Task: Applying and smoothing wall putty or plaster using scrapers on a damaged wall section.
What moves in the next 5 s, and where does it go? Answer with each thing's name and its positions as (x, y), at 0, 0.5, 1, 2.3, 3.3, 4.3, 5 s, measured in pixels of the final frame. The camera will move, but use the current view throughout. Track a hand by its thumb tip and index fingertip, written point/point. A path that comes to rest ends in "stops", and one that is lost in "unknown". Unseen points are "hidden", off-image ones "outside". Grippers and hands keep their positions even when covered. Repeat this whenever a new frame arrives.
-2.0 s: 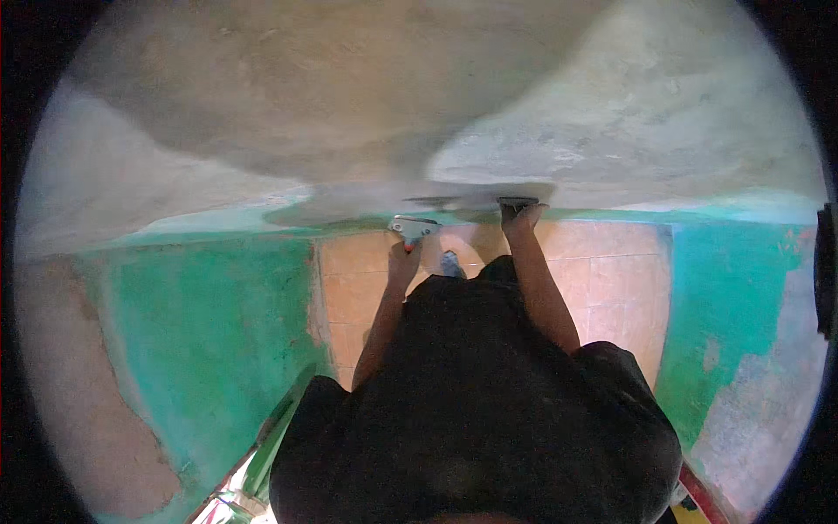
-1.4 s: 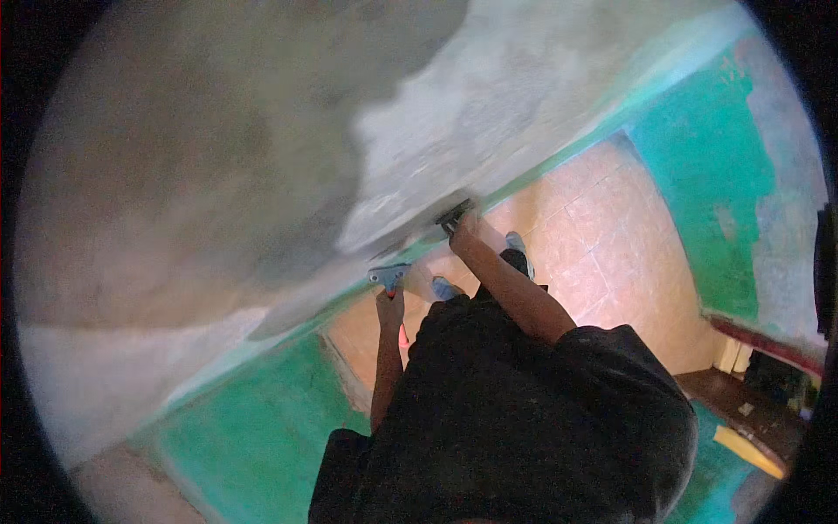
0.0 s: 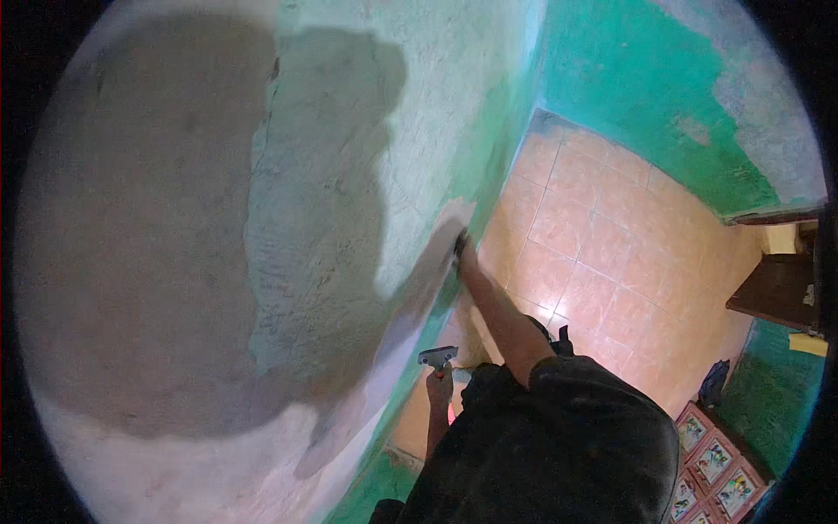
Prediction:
metal scraper with orange and black handle: (439, 362) (430, 369) (438, 365) (420, 373) (411, 371) (404, 371) (401, 381)
dark flat hand sanding block: (461, 244) (433, 293) (454, 234) (446, 238) (421, 239) (423, 270) (435, 266)
left hand: (448, 364)/(446, 380) (439, 369)/(437, 384) (444, 369)/(442, 381) (422, 359)/(428, 368) (413, 361)/(421, 366) (406, 362)/(415, 368) (403, 368)/(410, 371)
right hand: (470, 232)/(457, 231) (441, 276)/(443, 271) (459, 227)/(450, 224) (451, 236)/(445, 234) (420, 254)/(422, 227) (422, 287)/(422, 265) (432, 268)/(433, 262)

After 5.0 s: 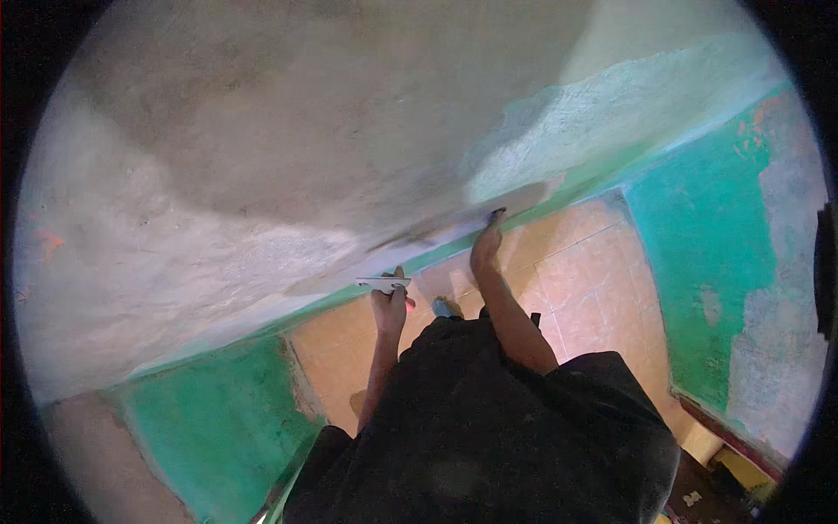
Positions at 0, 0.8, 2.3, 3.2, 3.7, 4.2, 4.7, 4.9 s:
metal scraper with orange and black handle: (386, 287) (384, 277) (378, 277) (391, 266) (390, 265) (392, 263) (385, 269) (393, 267)
dark flat hand sanding block: (498, 215) (523, 198) (447, 239) (479, 220) (457, 225) (464, 216) (506, 192) (471, 219)
left hand: (401, 275)/(404, 284) (399, 266)/(401, 286) (401, 272)/(402, 289) (411, 280)/(415, 296) (411, 279)/(415, 295) (413, 284)/(413, 299) (415, 287)/(415, 302) (411, 291)/(413, 306)
right hand: (497, 214)/(496, 211) (525, 201)/(524, 189) (475, 225)/(459, 219) (495, 211)/(479, 211) (478, 209)/(465, 209) (477, 207)/(474, 204) (524, 188)/(523, 182) (476, 212)/(473, 213)

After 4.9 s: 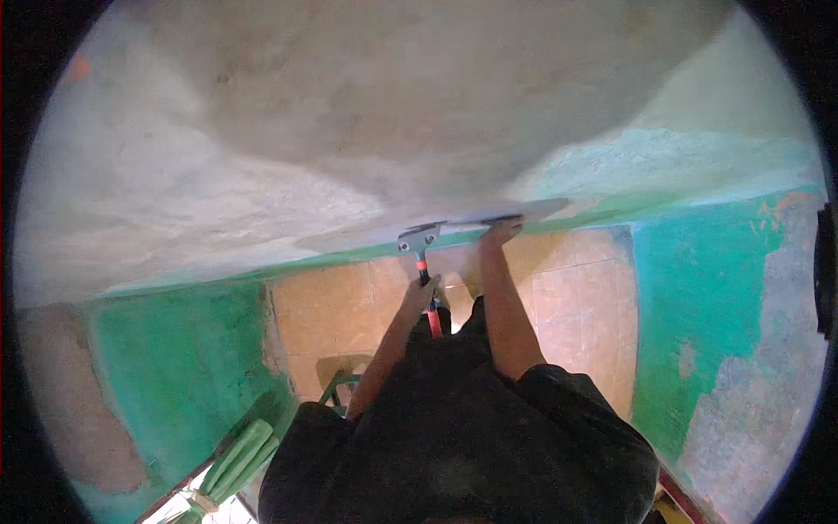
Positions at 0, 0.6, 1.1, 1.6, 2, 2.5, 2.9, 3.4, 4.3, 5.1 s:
metal scraper with orange and black handle: (419, 248) (416, 246) (411, 247) (414, 245) (422, 250) (426, 249) (430, 245) (433, 246) (443, 254) (471, 248)
dark flat hand sanding block: (503, 220) (533, 218) (521, 200) (524, 186) (535, 157) (534, 143) (620, 135) (626, 144) (539, 163) (594, 114)
left hand: (432, 277)/(429, 293) (436, 271)/(433, 284) (438, 273)/(432, 287) (438, 268)/(432, 283) (439, 256)/(434, 270) (444, 250)/(439, 264) (442, 253)/(436, 266) (444, 258)/(437, 268) (459, 258)/(456, 264) (493, 240)/(493, 255)
right hand: (512, 215)/(505, 214) (537, 206)/(525, 198) (543, 199)/(540, 192) (521, 186)/(521, 180) (526, 158)/(531, 155) (529, 150)/(535, 145) (594, 132)/(604, 128) (613, 140)/(617, 135) (527, 176)/(526, 162) (576, 128)/(584, 116)

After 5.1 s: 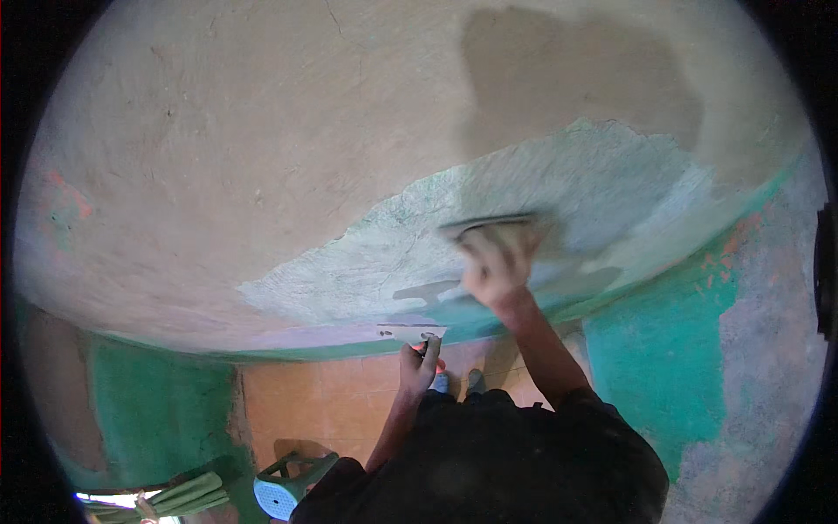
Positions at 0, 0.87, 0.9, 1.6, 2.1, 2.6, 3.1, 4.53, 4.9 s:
metal scraper with orange and black handle: (415, 339) (415, 339) (415, 339) (409, 333) (405, 331) (408, 333) (403, 327) (383, 334) (388, 339)
dark flat hand sanding block: (488, 227) (631, 147) (644, 143) (634, 131) (651, 120) (650, 128) (631, 121) (691, 143) (669, 165)
left hand: (434, 334)/(434, 347) (443, 335)/(440, 355) (442, 335)/(439, 355) (437, 330)/(432, 347) (430, 333)/(429, 351) (437, 336)/(433, 354) (430, 332)/(429, 352) (416, 332)/(410, 350) (417, 338)/(414, 355)
right hand: (475, 240)/(475, 229) (584, 171)/(593, 160) (603, 159)/(614, 148) (620, 136)/(628, 123) (624, 126)/(631, 119) (625, 130)/(633, 119) (602, 129)/(608, 117) (675, 145)/(675, 134) (658, 164)/(661, 159)

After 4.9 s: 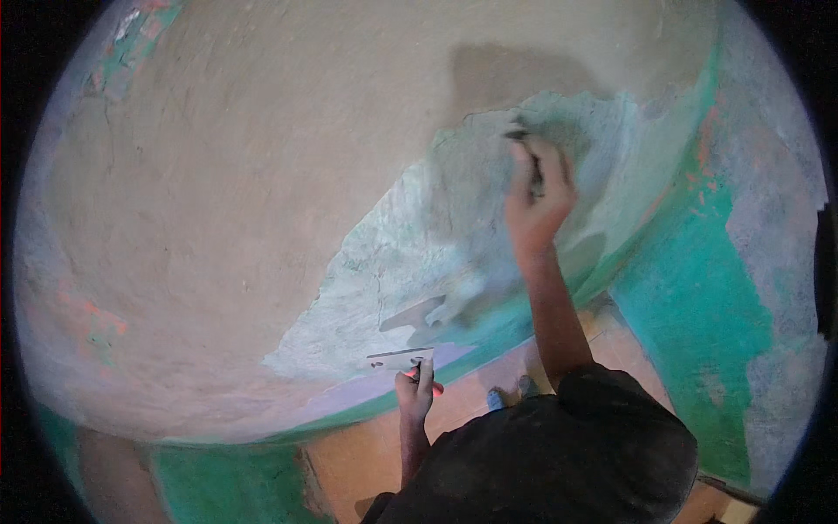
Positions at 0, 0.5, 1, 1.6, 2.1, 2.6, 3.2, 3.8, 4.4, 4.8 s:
metal scraper with orange and black handle: (405, 365) (400, 359) (425, 364) (448, 372) (453, 365) (447, 372) (453, 365) (435, 363) (398, 372) (395, 371)
dark flat hand sanding block: (530, 144) (500, 210) (505, 190) (504, 236) (479, 255) (467, 249) (479, 264) (451, 283) (430, 290) (417, 290)
left hand: (428, 359)/(430, 373) (424, 357)/(427, 372) (444, 366)/(445, 378) (463, 372)/(464, 376) (466, 366)/(466, 375) (464, 372)/(464, 382) (468, 367)/(467, 377) (452, 367)/(454, 378) (414, 379)/(418, 395) (408, 382)/(407, 399)
right hand: (518, 150)/(520, 144) (487, 217)/(490, 213) (494, 199)/(490, 193) (496, 241)/(496, 237) (473, 258)/(470, 257) (467, 259)/(463, 254) (473, 271)/(470, 267) (449, 295)/(444, 289) (421, 300)/(419, 298) (409, 297)/(406, 294)

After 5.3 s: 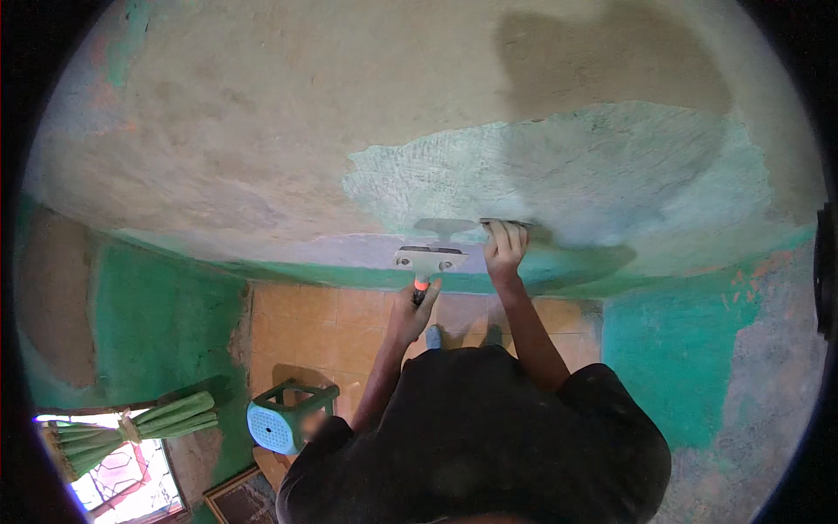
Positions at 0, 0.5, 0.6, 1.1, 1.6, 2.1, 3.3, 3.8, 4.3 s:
metal scraper with orange and black handle: (426, 266) (411, 266) (408, 267) (405, 269) stops
dark flat hand sanding block: (504, 223) (484, 214) (477, 227) (490, 173) (504, 167) (473, 224) (460, 226) (478, 197) (503, 188)
left hand: (436, 285)/(427, 300) (419, 283)/(411, 297) (418, 285)/(410, 297) (407, 285)/(400, 294) stops
right hand: (495, 227)/(493, 219) (476, 217)/(472, 213) (469, 232)/(465, 226) (472, 185)/(473, 180) (487, 176)/(488, 172) (463, 225)/(463, 221) (452, 232)/(449, 224) (469, 204)/(467, 199) (490, 195)/(490, 190)

